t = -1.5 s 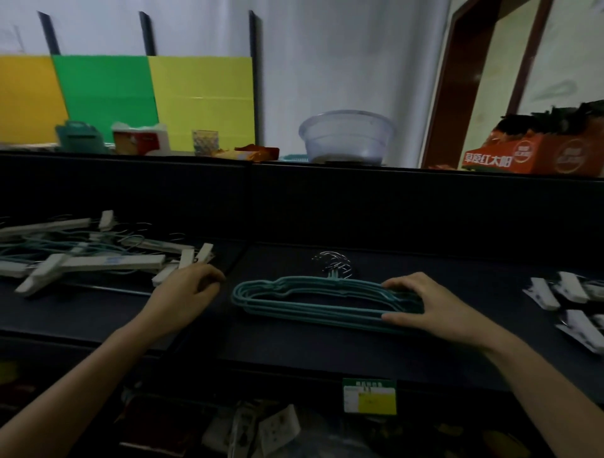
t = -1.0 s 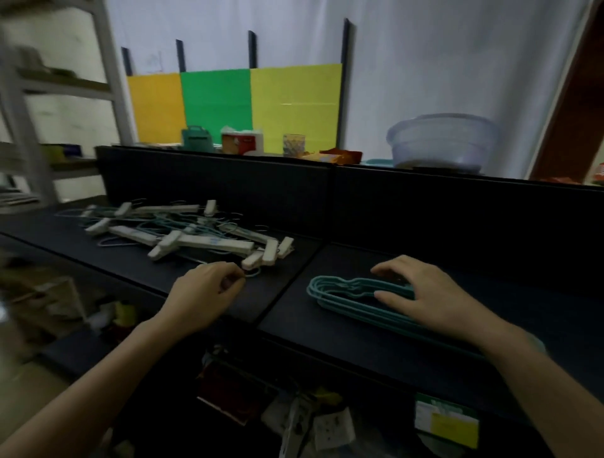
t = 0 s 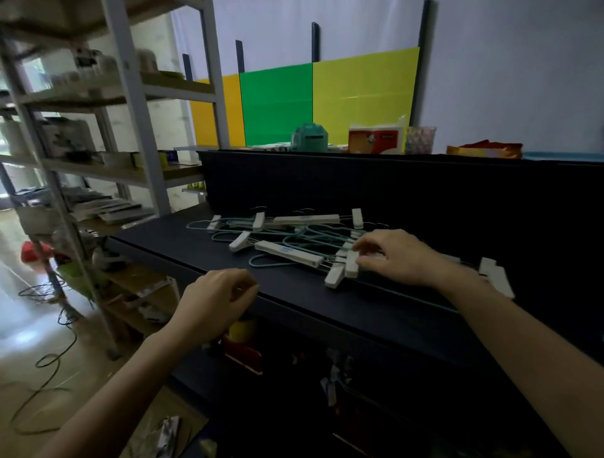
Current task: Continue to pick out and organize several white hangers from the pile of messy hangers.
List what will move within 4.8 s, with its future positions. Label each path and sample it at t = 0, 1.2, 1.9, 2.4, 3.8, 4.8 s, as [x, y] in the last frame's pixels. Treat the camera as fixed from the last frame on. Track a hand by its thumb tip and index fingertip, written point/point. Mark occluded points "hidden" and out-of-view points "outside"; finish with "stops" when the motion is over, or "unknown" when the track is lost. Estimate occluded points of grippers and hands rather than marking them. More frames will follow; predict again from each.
white clip hanger: [306, 219] [308, 199] [334, 205] [370, 206] hidden hidden
blue wire hanger: hidden [252, 214] [258, 220] [273, 196] outside outside
left hand: [259, 283]/[259, 285] [239, 217]/[240, 213] [241, 231]/[247, 211] [257, 207]/[264, 184] outside outside
right hand: [352, 256]/[349, 245] [310, 200]/[314, 192] [335, 209]/[344, 201] [377, 213]/[379, 201] unknown

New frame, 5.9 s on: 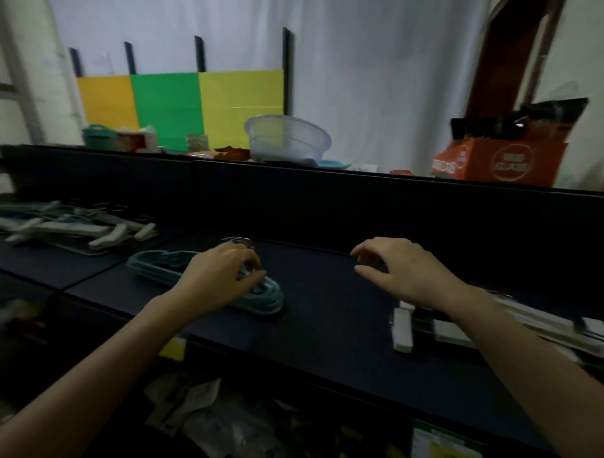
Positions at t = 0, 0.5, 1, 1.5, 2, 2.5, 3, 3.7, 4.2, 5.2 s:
white clip hanger: [71, 229] [71, 229] [71, 229] [71, 229] [64, 225] [92, 192] [88, 209] [115, 231] [208, 283] [427, 289]
blue wire hanger: hidden hidden hidden hidden [40, 207] [55, 208] [70, 206] [104, 216] [187, 256] [216, 266]
left hand: [269, 267]/[264, 262] [47, 280]/[48, 279] outside outside [1, 214]/[7, 214] [55, 211]/[74, 195] [59, 209]/[79, 198] [63, 217]/[112, 197] [145, 263]/[175, 232] [308, 254]/[311, 254]
right hand: [350, 263]/[346, 247] [133, 268]/[139, 255] [43, 249]/[51, 242] [50, 222]/[76, 217] [65, 227]/[78, 225] [93, 197]/[108, 195] [86, 213]/[107, 211] [118, 241]/[130, 234] [210, 297]/[231, 288] [438, 302]/[449, 288]

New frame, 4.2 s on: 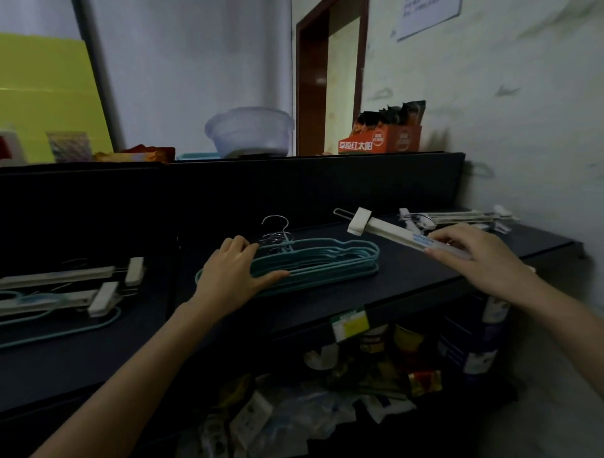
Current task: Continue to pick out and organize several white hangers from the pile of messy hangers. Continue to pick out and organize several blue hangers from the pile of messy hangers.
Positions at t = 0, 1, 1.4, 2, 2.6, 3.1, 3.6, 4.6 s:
white clip hanger: [418, 240] [461, 210] [463, 197] [453, 209] stops
left hand: [288, 270]/[257, 240] [386, 216]/[373, 218] [404, 206]/[392, 211] [405, 216]/[392, 218] [359, 241]/[345, 244] [212, 365]/[197, 366] outside outside
right hand: [425, 248]/[422, 240] [467, 214]/[461, 207] [467, 198]/[459, 195] [451, 208]/[442, 207] [404, 223]/[389, 218] [269, 311]/[250, 300] [82, 339]/[73, 330] outside

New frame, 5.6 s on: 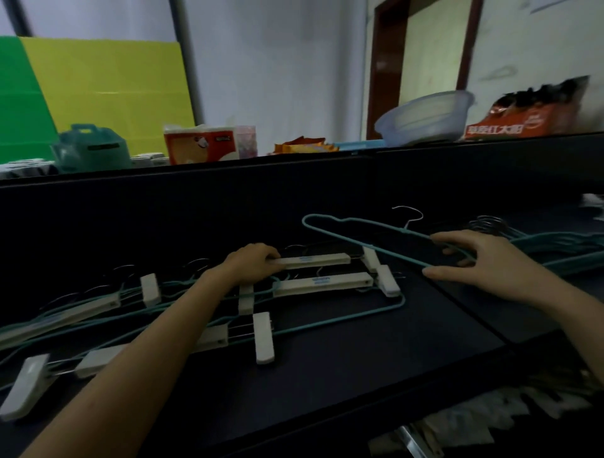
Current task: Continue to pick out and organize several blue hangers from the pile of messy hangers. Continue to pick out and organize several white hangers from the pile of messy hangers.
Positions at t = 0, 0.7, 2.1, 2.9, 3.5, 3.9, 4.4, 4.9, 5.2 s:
blue wire hanger: [396, 242] [583, 234] [528, 248] stops
white clip hanger: [307, 261] [392, 217] [535, 172] outside outside outside outside hidden hidden
left hand: [286, 264]/[280, 260] [371, 220]/[358, 207] [516, 175]/[496, 164] outside outside outside outside outside/[576, 332] [541, 365]/[503, 366]
right hand: [430, 274]/[420, 234] outside/[602, 224] [599, 252]/[554, 218] outside outside outside outside outside/[589, 283] [547, 313]/[514, 299]

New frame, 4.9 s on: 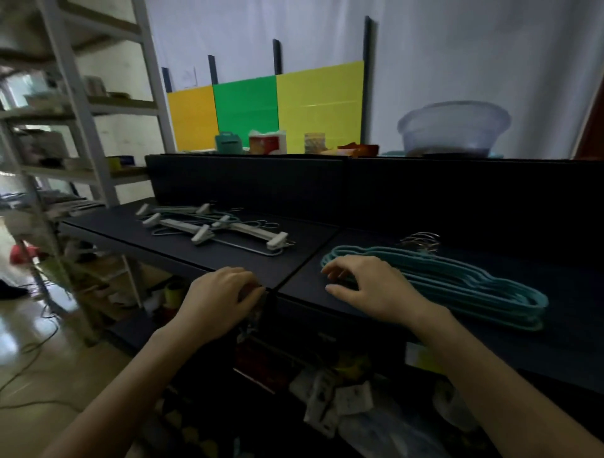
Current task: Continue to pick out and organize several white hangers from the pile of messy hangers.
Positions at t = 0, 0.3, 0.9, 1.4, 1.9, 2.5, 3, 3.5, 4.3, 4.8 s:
blue wire hanger: hidden hidden [191, 212] [191, 212] [188, 207] [189, 207] [179, 190] [141, 182] [129, 182] [143, 184]
left hand: [268, 281]/[266, 277] [220, 267]/[220, 267] [184, 224]/[185, 225] [171, 208]/[173, 212] [172, 208]/[178, 199] [169, 210]/[183, 205] [159, 195]/[174, 187] [131, 190]/[132, 179] [114, 189]/[124, 181] [129, 193]/[133, 182]
right hand: [323, 282]/[319, 267] [267, 263]/[267, 253] [222, 219]/[226, 214] [200, 214]/[219, 206] [199, 221]/[225, 212] [199, 218]/[226, 208] [187, 203]/[212, 177] [191, 208]/[204, 206] [192, 202]/[200, 200] [191, 213]/[208, 203]

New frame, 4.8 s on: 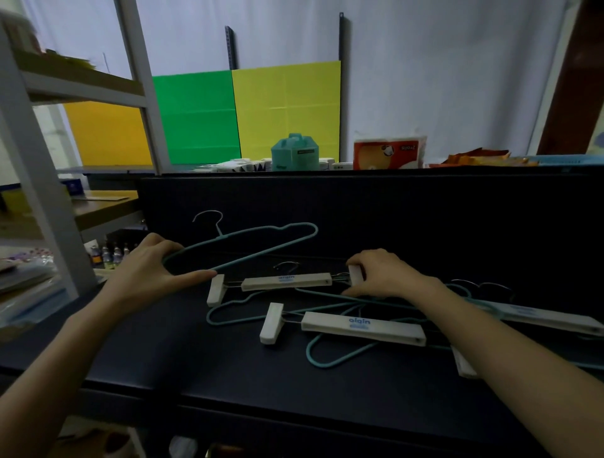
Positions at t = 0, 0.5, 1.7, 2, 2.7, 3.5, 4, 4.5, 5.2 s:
blue wire hanger: [229, 248] [228, 253] [242, 253] [253, 242] [467, 239] outside outside outside [592, 214]
white clip hanger: [287, 280] [285, 277] [289, 289] [296, 273] outside outside outside outside outside
left hand: [212, 274]/[184, 242] [213, 277]/[185, 245] [228, 275]/[203, 243] [240, 265]/[214, 233] [474, 268]/[405, 222] outside/[525, 254] outside/[547, 203] outside/[561, 195] outside/[501, 204]
right hand: [338, 291]/[344, 263] [338, 291]/[345, 261] [348, 305]/[355, 282] [358, 281]/[361, 249] outside outside outside outside outside

